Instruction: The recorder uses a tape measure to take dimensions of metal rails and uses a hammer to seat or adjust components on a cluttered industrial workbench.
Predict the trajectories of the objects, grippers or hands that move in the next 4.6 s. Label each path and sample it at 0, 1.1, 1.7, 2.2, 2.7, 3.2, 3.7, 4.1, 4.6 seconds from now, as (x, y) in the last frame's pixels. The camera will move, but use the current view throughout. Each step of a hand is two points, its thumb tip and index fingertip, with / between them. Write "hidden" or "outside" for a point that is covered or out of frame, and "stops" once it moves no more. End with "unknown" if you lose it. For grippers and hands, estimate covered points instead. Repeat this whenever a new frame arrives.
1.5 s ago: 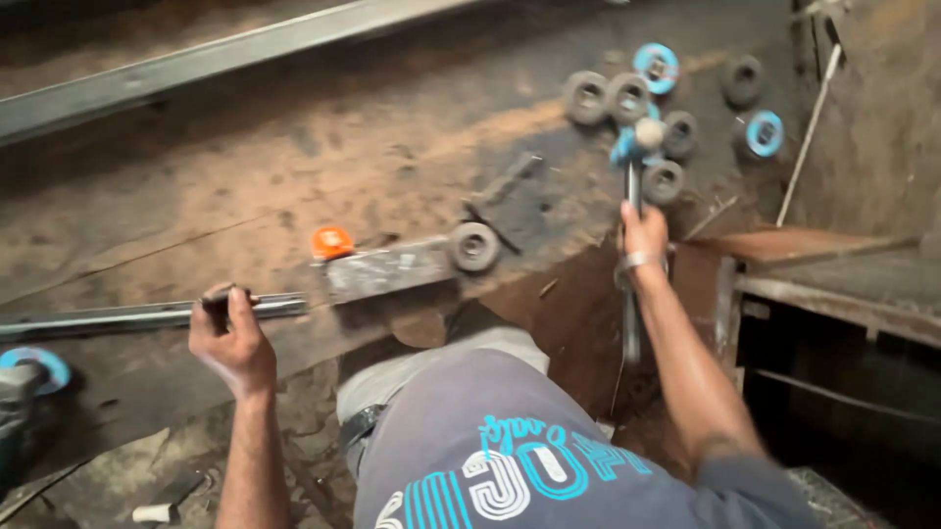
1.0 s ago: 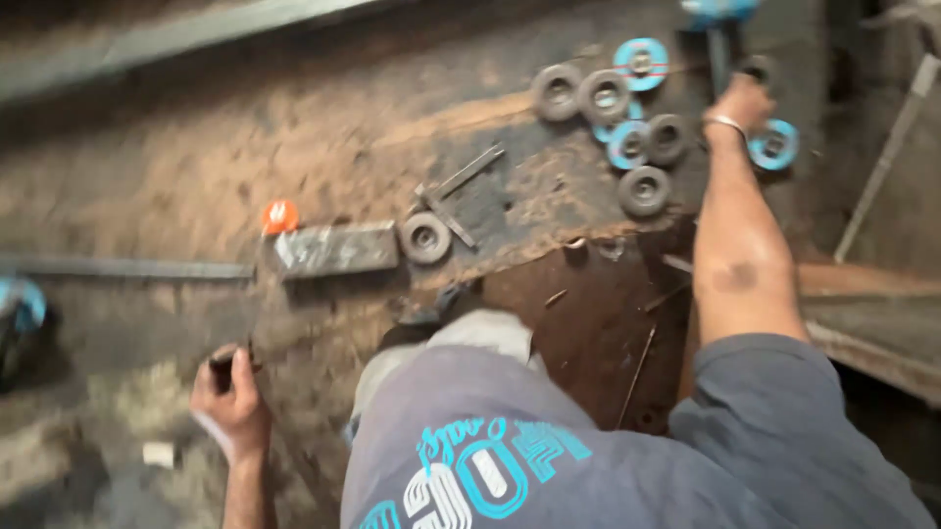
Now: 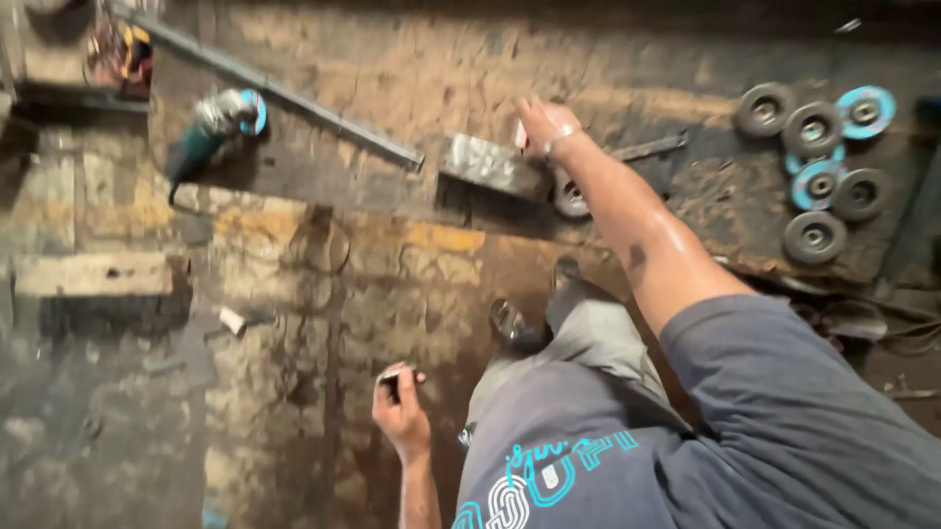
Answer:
orange tape measure: (523, 135) (730, 207) (748, 216) (803, 125) (790, 154) (723, 158) (684, 56) (637, 66) (592, 40)
steel center punch: (397, 378) (668, 214) (662, 65) (714, 26) (734, 96) (672, 96) (612, 24) (579, 24) (536, 33)
left hand: (399, 372)/(400, 366) (674, 216)/(673, 224) (673, 68)/(668, 85) (735, 35)/(720, 46) (759, 106)/(728, 109) (694, 99)/(677, 99) (616, 21)/(636, 32) (578, 19)/(606, 28) (534, 30)/(551, 37)
right hand: (524, 144)/(522, 107) (695, 232)/(682, 207) (721, 229)/(724, 234) (754, 130)/(753, 138) (741, 159)/(735, 167) (699, 169)/(700, 160) (678, 112)/(678, 107) (652, 111)/(652, 115) (616, 71)/(611, 93)

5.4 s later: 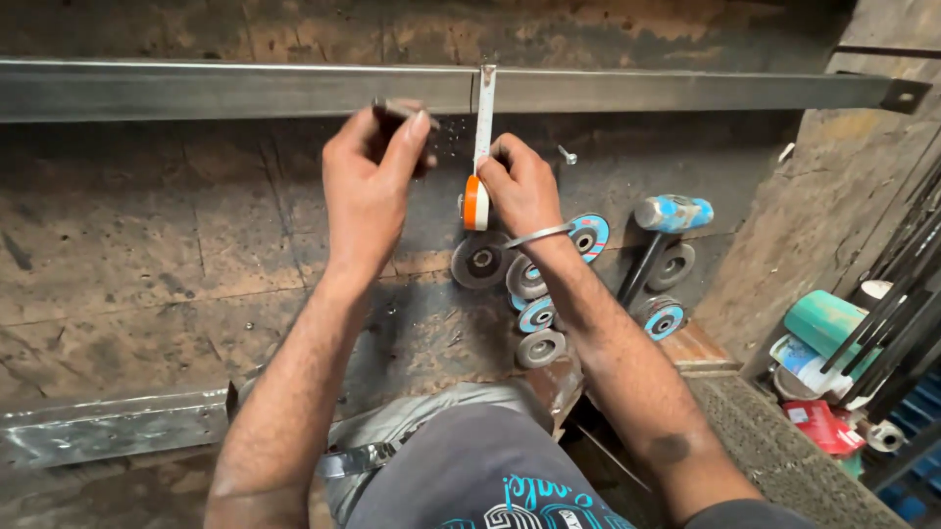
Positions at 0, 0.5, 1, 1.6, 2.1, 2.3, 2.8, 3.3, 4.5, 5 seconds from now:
blue-headed hammer: (653, 253) (653, 253) (653, 253) (653, 253) (653, 253) (653, 253) (653, 253) (653, 253) (641, 215) (630, 168)
orange tape measure: (475, 203) (456, 210) (452, 211) (451, 211) (448, 211) (449, 210) (454, 209) (526, 274) (502, 321) (502, 321)
steel center punch: (404, 113) (431, 64) (446, 67) (450, 68) (444, 68) (443, 67) (452, 68) (458, 84) (496, 104) (491, 105)
left hand: (419, 118)/(423, 118) (444, 67)/(442, 60) (458, 72)/(446, 58) (462, 73)/(451, 62) (458, 73)/(450, 63) (458, 73)/(448, 62) (462, 76)/(452, 63) (461, 90)/(455, 70) (490, 109)/(484, 92) (483, 113)/(479, 92)
right hand: (483, 158)/(492, 167) (478, 151)/(488, 162) (476, 148)/(488, 157) (475, 145)/(486, 153) (475, 144)/(486, 155) (475, 144)/(485, 153) (478, 145)/(487, 152) (529, 234)/(525, 228) (626, 274)/(633, 266) (601, 227)/(609, 221)

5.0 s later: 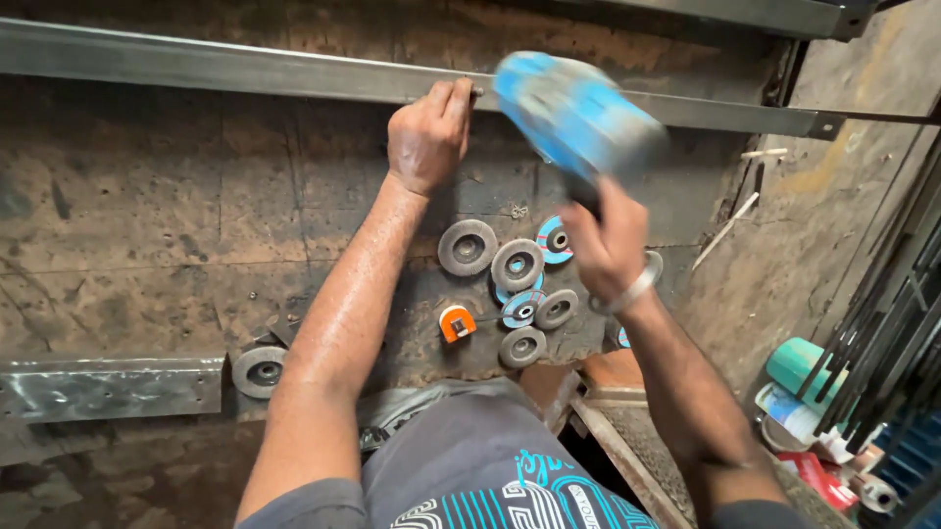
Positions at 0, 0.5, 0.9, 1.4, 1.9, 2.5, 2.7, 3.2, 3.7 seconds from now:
blue-headed hammer: (588, 179) (602, 177) (540, 227) (546, 232) (543, 228) (697, 274) (580, 129) (575, 306) (532, 222)
steel center punch: (475, 93) (454, 85) (441, 69) (470, 57) (468, 57) (489, 75) (489, 72) (428, 144) (422, 331)
left hand: (467, 101)/(466, 78) (455, 89)/(451, 71) (454, 72)/(450, 63) (487, 64)/(478, 64) (480, 65)/(473, 58) (485, 73)/(486, 61) (485, 74)/(485, 63) (436, 152)/(433, 140) (437, 328)/(426, 321)
right hand: (563, 204)/(570, 203) (585, 199)/(592, 207) (532, 248)/(548, 246) (535, 253)/(549, 240) (533, 249)/(549, 235) (619, 235)/(595, 232) (573, 164)/(574, 164) (573, 321)/(577, 327) (537, 246)/(543, 227)

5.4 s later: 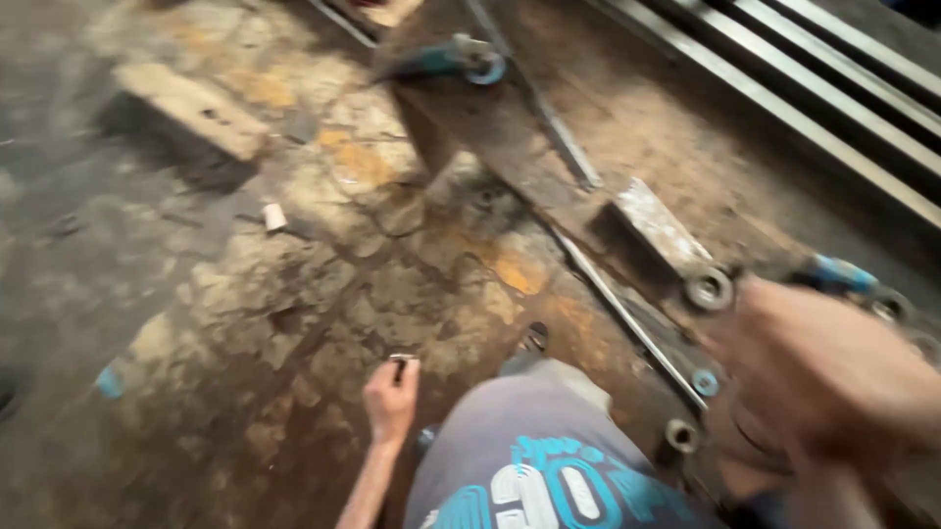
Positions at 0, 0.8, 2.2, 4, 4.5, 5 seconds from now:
steel center punch: (400, 363) (450, 239) hidden hidden hidden hidden
left hand: (416, 359)/(411, 359) (460, 243)/(458, 232) (366, 277)/(346, 271) (120, 21)/(132, 41) unknown
right hand: outside/(849, 372) (680, 454)/(684, 398) (605, 471)/(619, 469) (578, 429)/(584, 432) (604, 381)/(609, 380) (613, 386)/(619, 370)

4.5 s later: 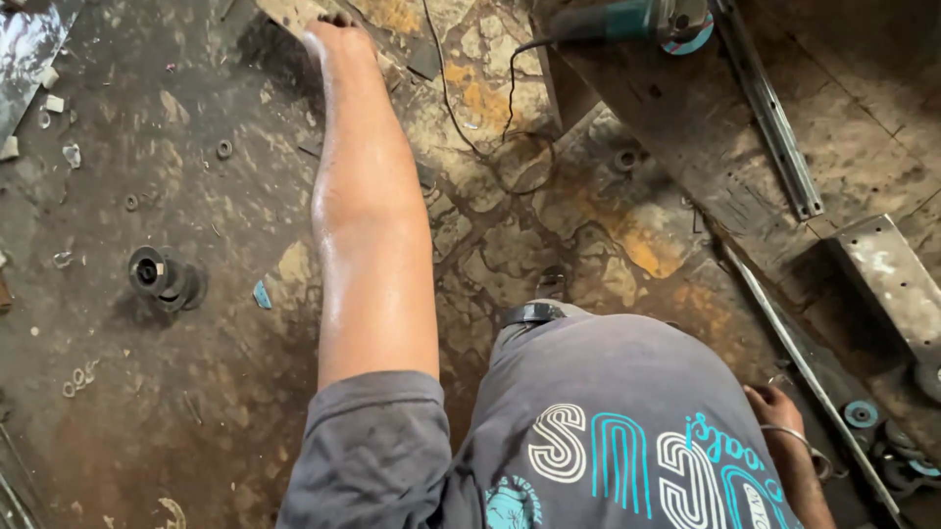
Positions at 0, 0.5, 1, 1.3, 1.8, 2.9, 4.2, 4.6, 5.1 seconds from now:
steel center punch: hidden hidden hidden (450, 149) (465, 297) hidden (763, 289) (750, 229) (787, 199)
right hand: (744, 387)/(750, 387) (754, 395)/(767, 380) (745, 341)/(756, 324) (751, 350)/(755, 304) outside (763, 457)/(795, 433) outside outside outside

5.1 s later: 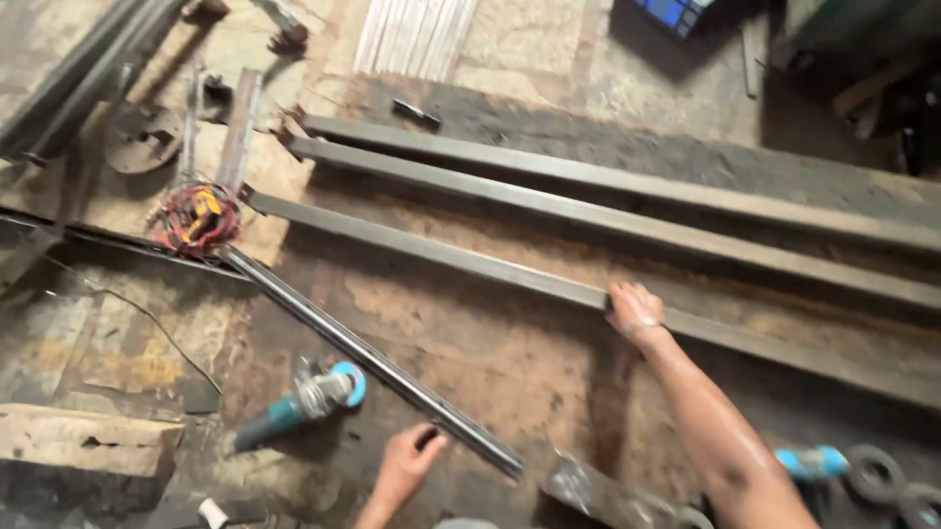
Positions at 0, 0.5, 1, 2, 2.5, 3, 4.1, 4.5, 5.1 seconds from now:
blue-headed hammer: (812, 485) (812, 485) (771, 508) (726, 454) stops
orange tape measure: outside outside outside outside (620, 462) (545, 397) (562, 333) (551, 314) (543, 304)
steel center punch: (428, 435) (454, 504) (490, 509) (501, 510) (568, 467) (526, 427) (513, 244) (523, 249) (530, 248)
long square steel tube: (588, 295) (614, 311) stops
left hand: (445, 442)/(440, 434) (461, 508)/(459, 504) (498, 515)/(491, 517) (515, 512)/(509, 520) (573, 475)/(586, 480) (526, 427)/(535, 438) (517, 245)/(519, 252) (526, 249)/(524, 250) (533, 250)/(531, 244)
right hand: (611, 319)/(615, 299) (708, 455)/(710, 459) outside (828, 527)/(861, 524) (599, 476)/(619, 473) (532, 450)/(540, 415) (560, 359)/(561, 368) (549, 339)/(554, 347) (540, 330)/(549, 337)

